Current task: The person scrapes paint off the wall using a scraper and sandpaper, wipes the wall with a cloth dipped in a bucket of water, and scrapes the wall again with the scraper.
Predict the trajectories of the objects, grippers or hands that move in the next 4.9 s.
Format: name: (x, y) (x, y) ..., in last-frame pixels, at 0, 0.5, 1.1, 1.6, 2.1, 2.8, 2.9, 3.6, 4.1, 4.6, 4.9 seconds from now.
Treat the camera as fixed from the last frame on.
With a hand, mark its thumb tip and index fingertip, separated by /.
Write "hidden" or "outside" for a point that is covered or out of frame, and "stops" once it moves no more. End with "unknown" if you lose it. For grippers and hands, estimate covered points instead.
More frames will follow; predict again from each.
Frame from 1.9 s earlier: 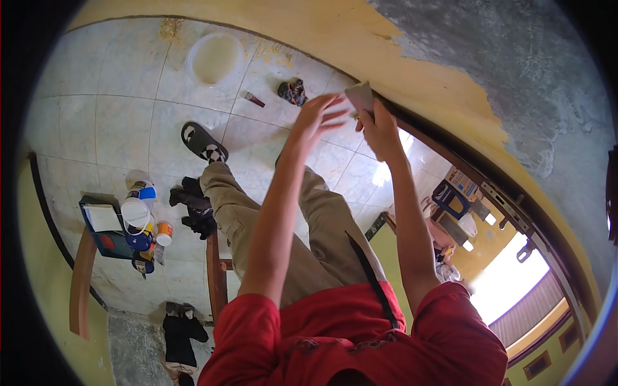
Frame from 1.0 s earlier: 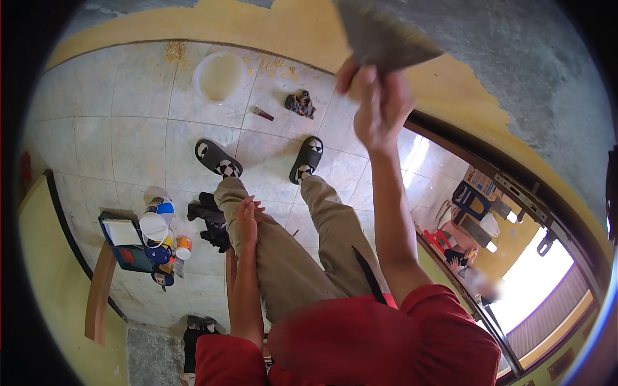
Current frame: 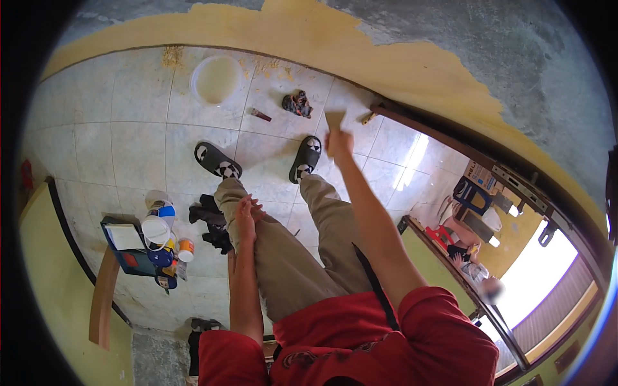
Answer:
metal scraper with wooden handle: (335, 128) (355, 117) (386, 57) (386, 55) (381, 52) (380, 53) (381, 53) (380, 55) (379, 49) (379, 51) (371, 44)
left hand: (248, 201)/(251, 195) (311, 129)/(318, 128) (373, 56)/(383, 58) (368, 50)/(379, 52) (363, 46)/(370, 46) (366, 54)/(375, 55) (365, 53)/(375, 54) (360, 49)/(368, 49) (363, 50)/(371, 48) (359, 48)/(366, 47) (354, 42)/(361, 44)
right hand: (338, 123)/(331, 137) (354, 121)/(355, 124) (385, 65)/(392, 76) (383, 63)/(390, 72) (375, 57)/(382, 67) (377, 59)/(383, 70) (376, 60)/(384, 70) (372, 55)/(377, 63) (372, 53)/(378, 62) (371, 52)/(374, 57) (363, 46)/(370, 54)

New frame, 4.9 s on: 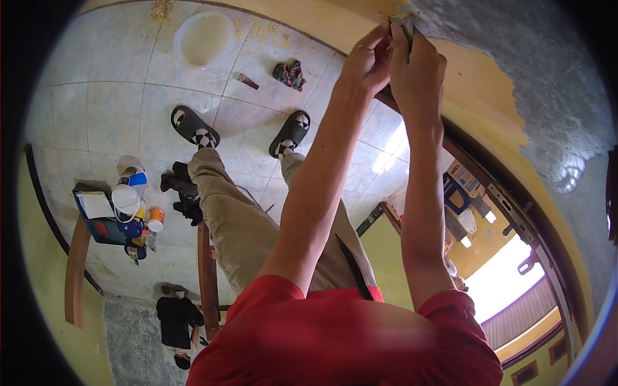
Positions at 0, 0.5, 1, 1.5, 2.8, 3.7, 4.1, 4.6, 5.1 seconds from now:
metal scraper with wooden handle: (405, 30) (396, 58) (413, 52) (393, 63) (411, 49) (406, 47) (405, 44) (402, 43) (396, 39)
left hand: (382, 21)/(391, 26) (374, 53)/(383, 56) (392, 43)/(399, 48) (377, 40)/(385, 46) (386, 35)/(398, 38) (386, 32)/(393, 36) (383, 27)/(388, 37) (381, 27)/(388, 31) (371, 28)/(392, 30)
right hand: (397, 30)/(400, 40) (398, 64)/(399, 76) (407, 58)/(407, 70) (392, 64)/(390, 70) (412, 61)/(413, 69) (407, 56)/(408, 71) (404, 54)/(407, 68) (400, 48)/(404, 61) (394, 45)/(396, 50)

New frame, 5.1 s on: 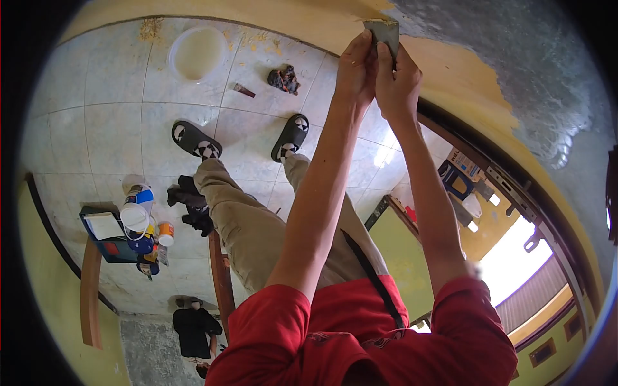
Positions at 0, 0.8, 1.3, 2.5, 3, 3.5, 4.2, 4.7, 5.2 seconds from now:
metal scraper with wooden handle: (384, 41) (370, 43) (324, 165) (358, 215) (372, 230) (374, 219) (360, 223) (355, 224) (335, 235)
left hand: (360, 32)/(380, 32) (231, 205)/(228, 201) (204, 208)/(198, 200) (261, 380)/(264, 367) (255, 354)/(257, 344) unknown
right hand: (383, 47)/(386, 51) (357, 57)/(350, 65) (322, 168)/(319, 168) (357, 219)/(351, 218) (370, 231)/(367, 231) (372, 223)/(368, 221) (358, 224)/(355, 224) (355, 225)/(351, 227) (334, 239)/(330, 241)

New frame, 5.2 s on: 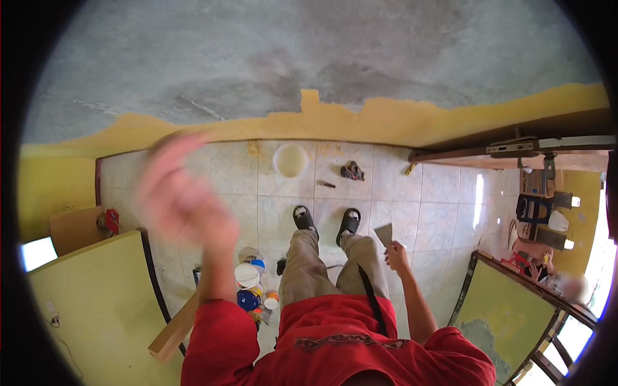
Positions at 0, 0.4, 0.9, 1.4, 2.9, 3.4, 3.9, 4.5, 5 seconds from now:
metal scraper with wooden handle: (387, 242) (352, 216) (346, 171) (339, 156) (364, 118) (360, 115) (358, 112) stops
left hand: (211, 184)/(207, 149) (322, 203)/(323, 198) (324, 184)/(324, 182) (319, 169)/(320, 165) (358, 123)/(366, 119) (358, 114)/(364, 112) (356, 112)/(362, 110) (354, 112)/(359, 109) (350, 111)/(356, 109)
right hand: (387, 244)/(386, 248) (353, 218)/(353, 219) (348, 173)/(348, 172) (340, 154)/(339, 154) (365, 121)/(372, 119) (364, 121)/(370, 120) (358, 117)/(368, 116) stops

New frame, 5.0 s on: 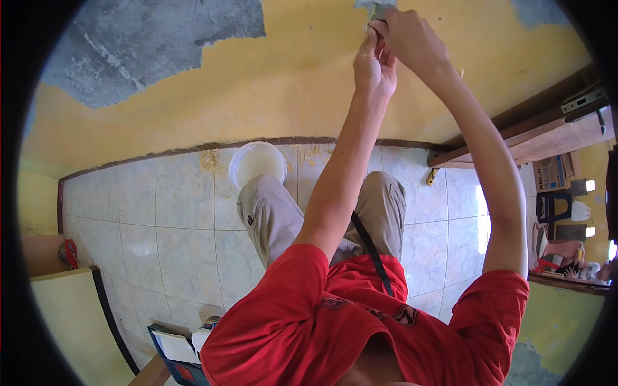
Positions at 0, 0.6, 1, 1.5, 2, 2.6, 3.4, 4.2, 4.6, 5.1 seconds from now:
metal scraper with wooden handle: (384, 15) (407, 37) (384, 61) (354, 105) (356, 115) (359, 126) outside outside (416, 87) (402, 164)
left hand: (365, 31)/(376, 27) (367, 29)/(378, 24) (359, 82)/(368, 84) (325, 185)/(324, 181) (328, 191)/(329, 188) (317, 192)/(319, 190) (319, 191)/(321, 186) (322, 191)/(322, 186) (317, 197)/(319, 192) (318, 197)/(320, 194)
right hand: (388, 29)/(397, 29) (376, 28)/(388, 27) (381, 66)/(387, 65) (353, 101)/(347, 97) (340, 191)/(339, 191) (381, 148)/(376, 127) (331, 48)/(348, 50) (379, 34)/(395, 29) (335, 165)/(338, 153) (371, 157)/(375, 156)

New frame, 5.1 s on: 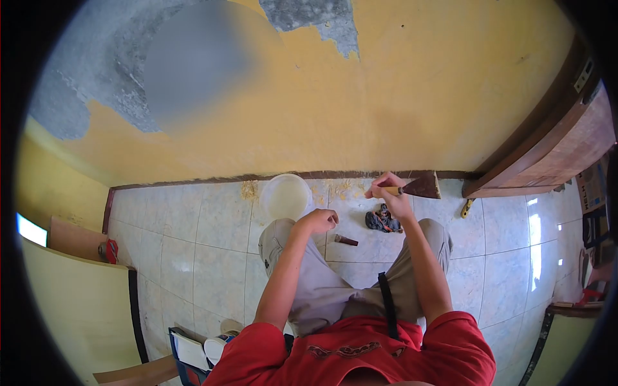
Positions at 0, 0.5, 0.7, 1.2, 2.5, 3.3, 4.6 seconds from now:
metal scraper with wooden handle: (410, 188) (363, 218) (354, 224) (339, 205) (313, 230) (301, 203) (309, 201)
dark patterned cloth: (382, 220) (382, 220) (382, 220) (382, 220) (286, 205) (289, 191) (275, 197)
left hand: (333, 226)/(337, 223) (337, 221)/(337, 219) (338, 224)/(338, 220) (338, 214)/(328, 218) (315, 230)/(317, 236) (303, 206)/(309, 213) (312, 202)/(315, 211)
right hand: (377, 183)/(381, 182) (365, 217)/(373, 219) (359, 223)/(368, 227) (346, 211)/(344, 216) (290, 203)/(288, 202) (286, 193)/(280, 191) (277, 202)/(274, 194)

